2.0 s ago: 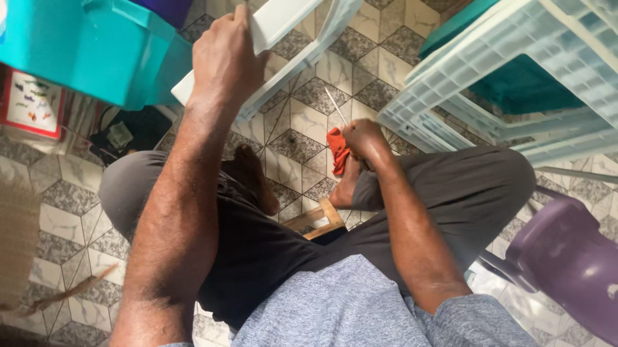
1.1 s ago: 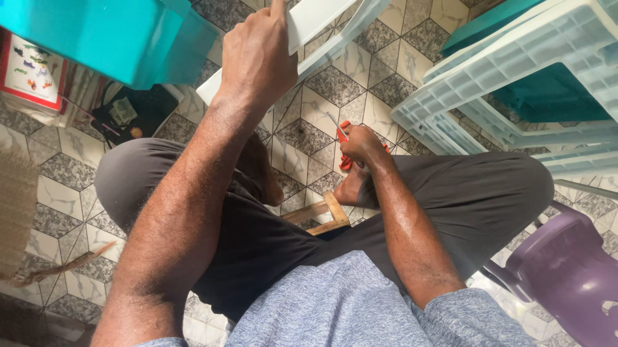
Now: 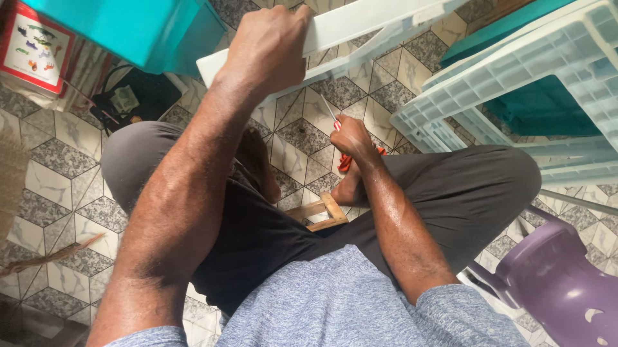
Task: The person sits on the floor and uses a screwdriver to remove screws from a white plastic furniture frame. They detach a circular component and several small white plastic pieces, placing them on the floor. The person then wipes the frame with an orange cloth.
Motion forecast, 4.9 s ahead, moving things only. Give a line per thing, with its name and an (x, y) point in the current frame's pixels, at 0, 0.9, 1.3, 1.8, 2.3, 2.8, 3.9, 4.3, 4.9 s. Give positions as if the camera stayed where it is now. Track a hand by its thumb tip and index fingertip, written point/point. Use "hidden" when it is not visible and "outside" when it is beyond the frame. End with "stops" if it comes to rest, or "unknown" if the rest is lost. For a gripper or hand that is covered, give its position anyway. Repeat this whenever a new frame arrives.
white plastic frame: (343, 40) (324, 60) (327, 56) (331, 61) (336, 57) (347, 35) (339, 35) (331, 29) (329, 24)
red-handled screwdriver: (336, 123) (346, 119) (345, 113) (348, 114) (350, 115) (339, 124) hidden hidden hidden
left hand: (287, 49)/(295, 22) (325, 75)/(310, 31) (303, 50)/(309, 37) (307, 52)/(310, 40) (310, 50)/(315, 39) (329, 30)/(324, 16) (273, 72)/(268, 58) (269, 68)/(266, 56) (271, 66)/(266, 55)
right hand: (340, 134)/(339, 117) (350, 129)/(344, 116) (349, 119)/(346, 113) (344, 116)/(347, 114) (349, 119)/(347, 110) (335, 126)/(334, 118) (285, 131)/(282, 122) (264, 115)/(265, 106) (268, 111)/(268, 104)

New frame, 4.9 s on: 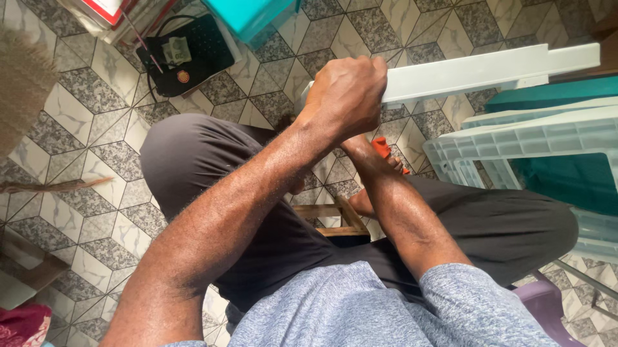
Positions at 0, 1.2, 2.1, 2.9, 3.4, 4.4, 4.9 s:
white plastic frame: (444, 78) (458, 81) (448, 87) (449, 91) (457, 109) (479, 72) (480, 45)
red-handled screwdriver: hidden hidden hidden hidden (369, 167) (369, 180) (371, 159)
left hand: (364, 93)/(364, 80) (369, 101)/(369, 87) (366, 99)/(365, 89) (367, 100)/(366, 89) (374, 103)/(373, 91) (385, 70)/(391, 51) (429, 78)/(423, 30)
right hand: (318, 117)/(319, 108) (322, 120)/(321, 112) (323, 113)/(321, 105) (325, 119)/(323, 111) (358, 162)/(359, 167) (358, 174)/(364, 176) (381, 116)/(392, 120)

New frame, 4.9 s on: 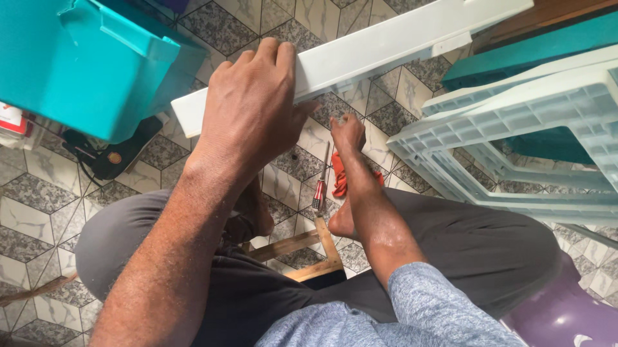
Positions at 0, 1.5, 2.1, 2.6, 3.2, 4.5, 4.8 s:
white plastic frame: (352, 60) (364, 59) (361, 57) (357, 60) (352, 85) (350, 51) (350, 52)
left hand: (316, 108)/(283, 66) (294, 86)/(290, 75) (291, 84)/(289, 73) (293, 86)/(287, 72) (337, 131)/(292, 75) (274, 94)/(274, 72) (272, 98)/(272, 71)
right hand: (331, 119)/(345, 118) (338, 84)/(347, 79) (338, 87)/(345, 83) (352, 118)/(373, 113) (275, 136)/(285, 119) (246, 142)/(254, 128) (246, 142)/(254, 129)

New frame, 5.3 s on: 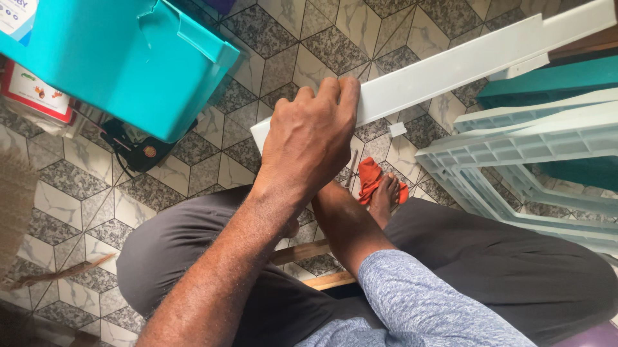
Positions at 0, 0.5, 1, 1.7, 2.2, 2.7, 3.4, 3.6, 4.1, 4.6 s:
white plastic frame: (425, 80) (417, 91) (406, 99) (416, 104) (425, 79) (415, 77) (419, 59) (422, 55) (431, 67) (425, 79)
small white plastic piece: hidden hidden (336, 158) (351, 170) stops
left hand: (332, 116)/(339, 89) (339, 119)/(343, 98) (336, 117)/(342, 91) (340, 120)/(347, 98) (342, 96)/(350, 73) (361, 118)/(346, 53) (286, 155)/(251, 53) (288, 147)/(265, 60) (302, 113)/(305, 80) (313, 101)/(294, 59)
right hand: (275, 147)/(285, 136) (323, 147)/(335, 142) (322, 159)/(343, 152) (359, 146)/(372, 144) (401, 116)/(413, 108) (399, 70)/(404, 32) (483, 35)/(517, 3) (503, 48)/(554, 8) (540, 61)/(595, 11) (571, 54)/(583, 36)

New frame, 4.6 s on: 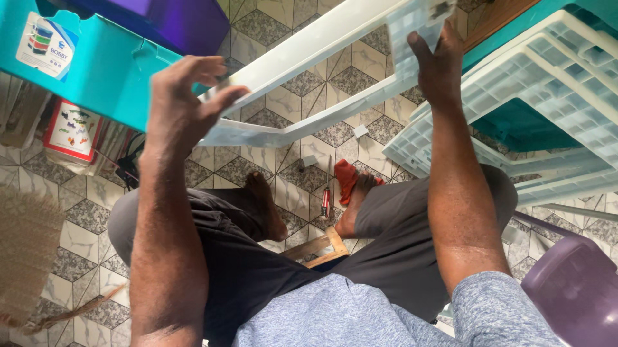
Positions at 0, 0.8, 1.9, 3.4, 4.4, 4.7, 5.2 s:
white plastic frame: (314, 67) (286, 70) (296, 80) (290, 96) (284, 92) (283, 94) (276, 97)
red-handled screwdriver: (326, 192) (326, 192) (326, 192) (343, 164) (339, 125) (336, 116) (334, 115)
left hand: (236, 89)/(217, 66) (195, 80)/(178, 78) (283, 67)/(269, 38) (293, 88)/(292, 64) (287, 79)/(287, 57) (284, 74)/(286, 62) (287, 74)/(287, 69)
right hand: (410, 34)/(419, 24) (387, 63)/(382, 59) (332, 170)/(340, 173) (344, 164)/(350, 173) (346, 133)/(344, 120) (351, 132)/(343, 117) (346, 119)/(342, 115)

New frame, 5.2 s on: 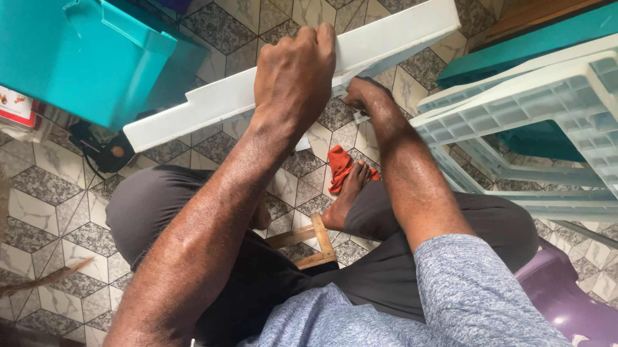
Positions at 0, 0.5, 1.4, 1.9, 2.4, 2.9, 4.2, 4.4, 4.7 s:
white plastic frame: (295, 75) (295, 78) (294, 87) (328, 86) (342, 83) (338, 68) (323, 61) (319, 64) (325, 61)
red-handled screwdriver: (353, 102) (355, 113) (349, 123) (319, 155) (292, 138) hidden hidden hidden hidden
left hand: (313, 48)/(314, 41) (315, 58)/(316, 48) (311, 58)/(316, 44) (317, 114)/(290, 59) (285, 97)/(284, 78) (286, 91)/(285, 73) (276, 88)/(272, 80) stops
right hand: (355, 99)/(349, 92) (354, 113)/(349, 94) (345, 119)/(347, 100) (314, 149)/(315, 129) (297, 145)/(287, 130) (283, 123)/(273, 113) (283, 117)/(276, 109) stops

